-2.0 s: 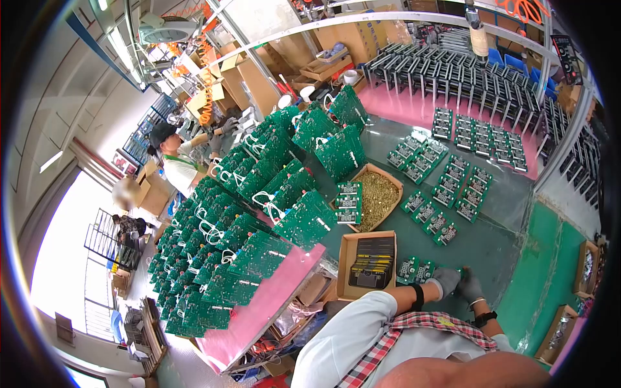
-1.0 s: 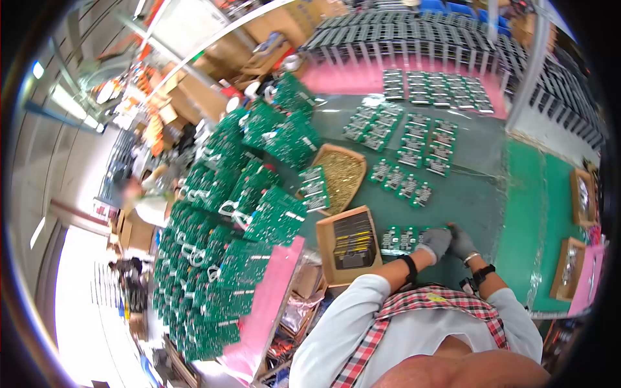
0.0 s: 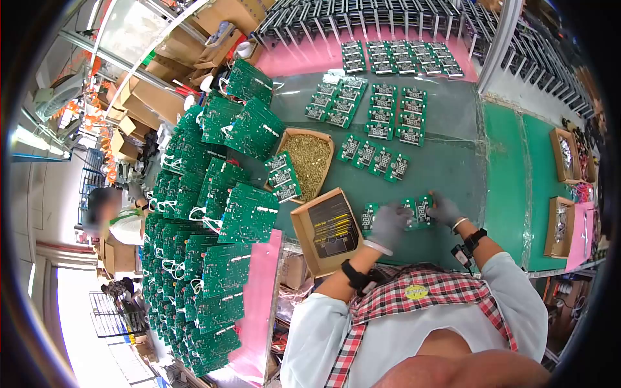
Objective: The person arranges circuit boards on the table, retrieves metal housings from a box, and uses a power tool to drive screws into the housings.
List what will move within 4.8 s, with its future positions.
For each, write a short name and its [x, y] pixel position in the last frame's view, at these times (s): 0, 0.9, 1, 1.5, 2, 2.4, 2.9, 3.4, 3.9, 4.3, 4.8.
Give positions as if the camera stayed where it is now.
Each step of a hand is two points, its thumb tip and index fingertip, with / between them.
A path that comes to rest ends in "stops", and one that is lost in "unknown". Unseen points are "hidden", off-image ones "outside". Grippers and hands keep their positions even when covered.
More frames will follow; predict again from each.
green four-display circuit board strip: [374, 158] [374, 158] [372, 158] [378, 155] [387, 150] [394, 168] [393, 170] [391, 170] [392, 172] [392, 174] [398, 186]
left hand: [408, 214]/[402, 214] [332, 214]/[334, 208] [327, 213]/[331, 212] [325, 219]/[329, 220] [340, 185]/[341, 184] [366, 164]/[361, 156] [369, 172]/[363, 158] [367, 175]/[362, 161] [367, 173]/[363, 163] [365, 171]/[363, 166] [368, 176]/[369, 173]
right hand: [428, 212]/[431, 193] [363, 136]/[357, 132] [355, 137]/[350, 134] [350, 135]/[351, 133] [419, 143]/[426, 150] [422, 161]/[427, 162] [423, 162]/[430, 155] [422, 162]/[429, 157] [382, 150]/[383, 148] [378, 149]/[379, 149] [388, 160]/[386, 156]

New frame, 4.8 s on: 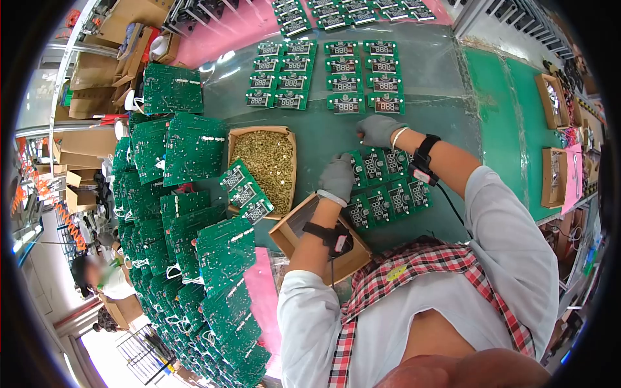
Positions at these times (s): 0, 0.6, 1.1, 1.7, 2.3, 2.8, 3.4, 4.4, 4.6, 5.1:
green four-display circuit board strip: [382, 165] [379, 165] [379, 165] [386, 164] [390, 159] [392, 159] stops
left hand: [347, 167]/[347, 161] [339, 168]/[338, 165] [330, 171]/[331, 172] [357, 167]/[355, 164] [374, 170]/[365, 153] [375, 172]/[366, 150] [375, 174]/[367, 153] [361, 164]/[363, 165] [384, 163]/[377, 154] [395, 169]/[386, 152]
right hand: [367, 141]/[362, 134] [354, 150]/[349, 147] [355, 150]/[350, 147] [392, 133]/[389, 125] [419, 175]/[417, 136] [422, 177]/[418, 136] [423, 179]/[417, 138] [417, 169]/[416, 138] stops

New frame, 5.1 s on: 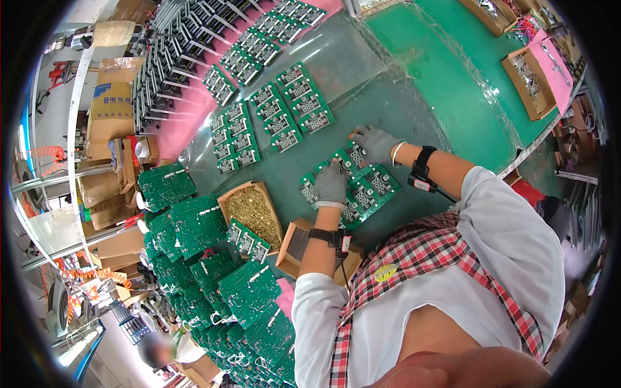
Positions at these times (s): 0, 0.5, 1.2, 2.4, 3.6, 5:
green four-display circuit board strip: [338, 168] [337, 168] [332, 171] [333, 169] [313, 183] [313, 183]
green four-display circuit board strip: [305, 98] [305, 98] [305, 98] [305, 98] [306, 97] [417, 130]
left hand: [347, 173]/[333, 162] [335, 171]/[333, 172] [363, 158]/[352, 153] [335, 186]/[333, 182] [314, 243]/[306, 232] [390, 143]/[380, 128]
right hand: [365, 164]/[353, 136] [365, 164]/[352, 136] [372, 155]/[357, 134] [365, 151]/[350, 133] [285, 72]/[286, 63] [450, 116]/[451, 111]

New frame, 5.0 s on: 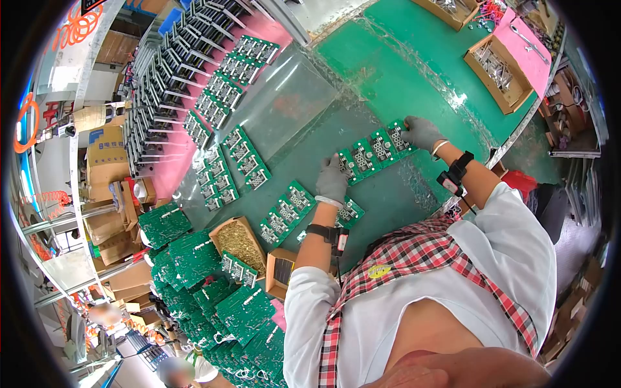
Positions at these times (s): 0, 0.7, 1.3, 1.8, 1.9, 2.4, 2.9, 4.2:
left hand: [348, 171]/[338, 158] [349, 173]/[338, 159] [349, 174]/[337, 161] [348, 174]/[334, 162] [348, 174]/[334, 162] [342, 173]/[335, 167] [327, 170]/[327, 171] [355, 155]/[351, 151]

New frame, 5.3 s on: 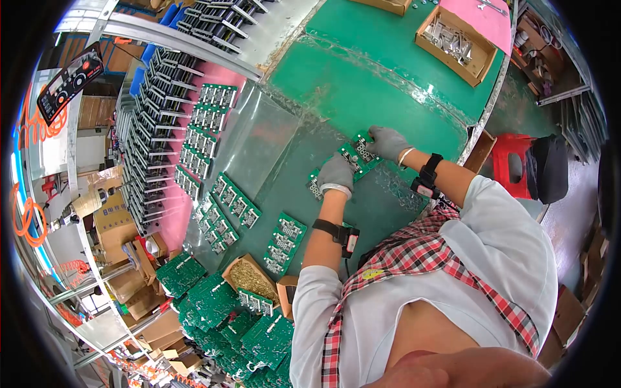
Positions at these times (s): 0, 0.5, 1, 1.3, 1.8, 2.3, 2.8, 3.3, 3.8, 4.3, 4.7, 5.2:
green four-display circuit board strip: [347, 160] [346, 162] [344, 164] [339, 164] [341, 169] [341, 170] [339, 170] [309, 147] [273, 158] stops
green four-display circuit board strip: [236, 200] [236, 200] [236, 200] [236, 200] [236, 200] [236, 200] [236, 200] [236, 200] [236, 200] [233, 197] [239, 211] [369, 162]
left hand: [353, 165]/[339, 162] [351, 168]/[339, 163] [341, 167]/[340, 169] [368, 160]/[348, 144] [366, 155]/[353, 147] [365, 155]/[359, 150] [363, 156]/[360, 151] [309, 218]/[312, 216] [248, 267]/[244, 263] [255, 214]/[250, 222] [255, 242]/[244, 246] [347, 201]/[331, 184]
right hand: [368, 146]/[374, 135] [369, 146]/[372, 135] [368, 147]/[373, 135] [368, 146]/[374, 138] [367, 146]/[373, 137] [367, 146]/[373, 136] [366, 148]/[370, 140] [331, 126]/[336, 115] [286, 133]/[289, 119] [299, 134]/[297, 123] [297, 159]/[294, 149] [390, 135]/[391, 124]

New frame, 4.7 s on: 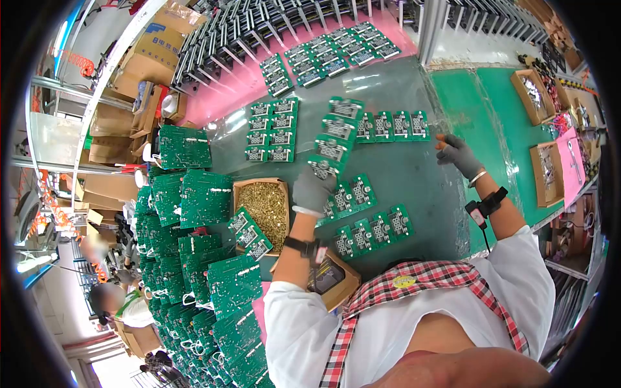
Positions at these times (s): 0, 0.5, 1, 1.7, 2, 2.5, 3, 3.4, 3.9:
green four-display circuit board strip: [335, 139] [462, 194] [459, 197] stops
left hand: [336, 178]/[314, 173] [434, 208]/[432, 187] [436, 214]/[431, 185] [437, 212]/[433, 186] [435, 213]/[431, 189] [436, 213]/[430, 189] stops
right hand: [444, 146]/[437, 138] [493, 189]/[491, 183] [488, 191]/[490, 184] stops

